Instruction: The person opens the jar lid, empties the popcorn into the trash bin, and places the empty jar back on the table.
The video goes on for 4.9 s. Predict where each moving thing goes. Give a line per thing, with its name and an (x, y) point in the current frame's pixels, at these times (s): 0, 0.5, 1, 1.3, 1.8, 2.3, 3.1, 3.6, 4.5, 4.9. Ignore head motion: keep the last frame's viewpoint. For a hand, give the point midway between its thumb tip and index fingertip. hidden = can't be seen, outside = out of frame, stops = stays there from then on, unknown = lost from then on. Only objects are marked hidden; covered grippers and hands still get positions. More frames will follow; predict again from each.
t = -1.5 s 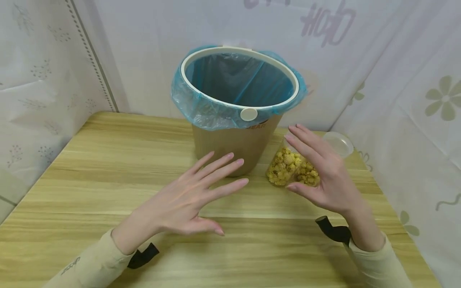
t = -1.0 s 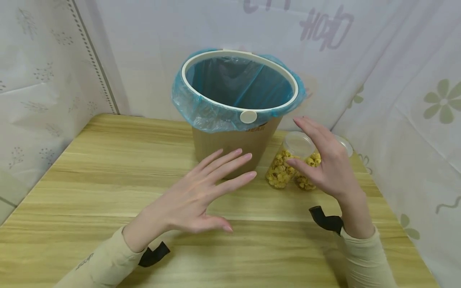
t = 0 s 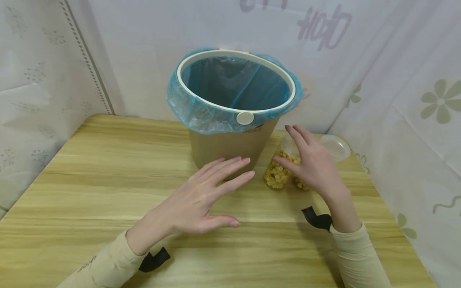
clear plastic jar: (282, 163) (283, 164) (279, 169) (274, 173) (258, 181) (241, 187) (238, 185) (233, 178) (239, 185) (238, 181)
clear round jar lid: (291, 146) (292, 147) (291, 151) (291, 155) (282, 169) (265, 179) (259, 179) (259, 170) (265, 179) (264, 177)
yellow popcorn: (278, 172) (279, 174) (274, 179) (267, 183) (248, 193) (227, 200) (227, 194) (224, 188) (232, 191) (230, 189)
left hand: (242, 199) (244, 200) (243, 196) (242, 194) (239, 188) (238, 187) (235, 184) (231, 177) (234, 182) (234, 181)
right hand: (277, 144) (277, 146) (274, 150) (273, 153) (260, 162) (247, 170) (242, 172) (256, 160) (259, 182) (260, 165)

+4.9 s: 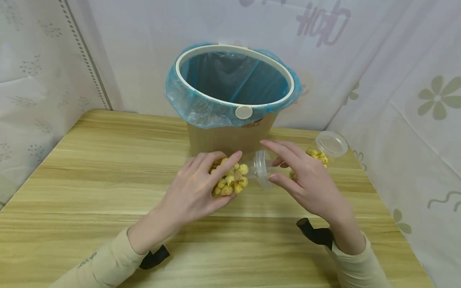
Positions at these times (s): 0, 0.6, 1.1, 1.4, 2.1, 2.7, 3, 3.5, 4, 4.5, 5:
clear plastic jar: (236, 174) (236, 173) (236, 178) (235, 175) (235, 174) (236, 175) (234, 174) (233, 170) (230, 166) stops
clear round jar lid: (263, 168) (261, 169) (262, 173) (262, 167) (260, 168) (265, 167) (269, 161) (274, 151) (275, 156) (272, 164) (271, 170)
yellow popcorn: (229, 178) (229, 178) (230, 183) (229, 180) (228, 179) (229, 181) (228, 179) (225, 176) (223, 172) stops
left hand: (232, 176) (231, 177) (231, 178) (231, 177) (230, 176) (231, 176) (228, 174) (226, 173) (224, 168) (222, 166) (220, 166)
right hand: (258, 160) (256, 169) (258, 180) (257, 165) (254, 170) (260, 170) (265, 161) (268, 151) (264, 155) (260, 166) (261, 171)

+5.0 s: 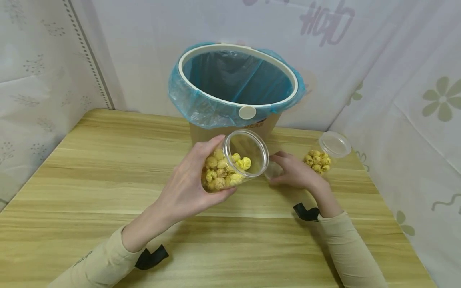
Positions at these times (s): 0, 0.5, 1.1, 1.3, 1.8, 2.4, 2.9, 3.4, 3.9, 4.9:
clear plastic jar: (230, 164) (230, 163) (224, 160) (222, 158) (218, 155) (202, 139) (179, 112) (167, 92) (157, 61) (175, 31)
yellow popcorn: (223, 171) (223, 170) (217, 168) (214, 166) (211, 164) (195, 150) (170, 124) (158, 104) (150, 72) (167, 39)
left hand: (223, 166) (222, 166) (218, 162) (214, 161) (211, 159) (194, 143) (170, 115) (154, 93) (145, 58) (163, 27)
right hand: (263, 171) (262, 174) (260, 175) (258, 171) (262, 158) (286, 129) (305, 88) (295, 75) (278, 77) (277, 85)

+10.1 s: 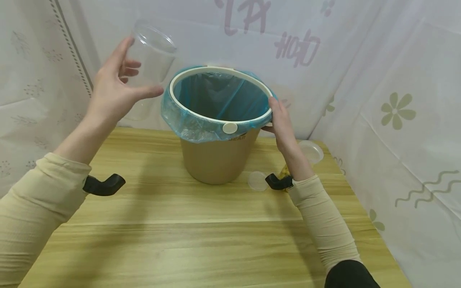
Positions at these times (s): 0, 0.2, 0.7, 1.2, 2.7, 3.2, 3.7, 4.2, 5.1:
clear plastic jar: (148, 66) (143, 73) (137, 100) (141, 117) (156, 143) (158, 145) (158, 145) (158, 145) (163, 148)
clear plastic jar with lid: (297, 166) (297, 166) (297, 166) (297, 166) (297, 166) (297, 166) (296, 166) (295, 166) (286, 160)
left hand: (140, 60) (135, 67) (128, 90) (132, 108) (144, 136) (147, 140) (146, 140) (142, 139) (134, 127)
right hand: (262, 96) (262, 96) (263, 94) (273, 99) (297, 130) (292, 136) (290, 146) (291, 145) (287, 138)

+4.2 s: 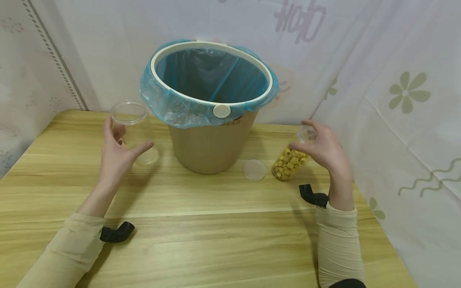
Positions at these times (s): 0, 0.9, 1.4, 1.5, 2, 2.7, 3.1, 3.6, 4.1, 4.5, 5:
clear plastic jar with lid: (295, 156) (286, 149) (268, 157) (264, 159) (247, 170) (236, 175) (233, 173) (233, 173) (230, 173) (228, 168) (221, 159)
left hand: (123, 126) (109, 112) (129, 117) (135, 122) (173, 150) (210, 167) (220, 171) (224, 178) (222, 177) (218, 172) (208, 164)
right hand: (291, 133) (287, 125) (268, 132) (264, 134) (248, 145) (235, 155) (233, 156) (232, 156) (231, 156) (234, 152) (241, 137)

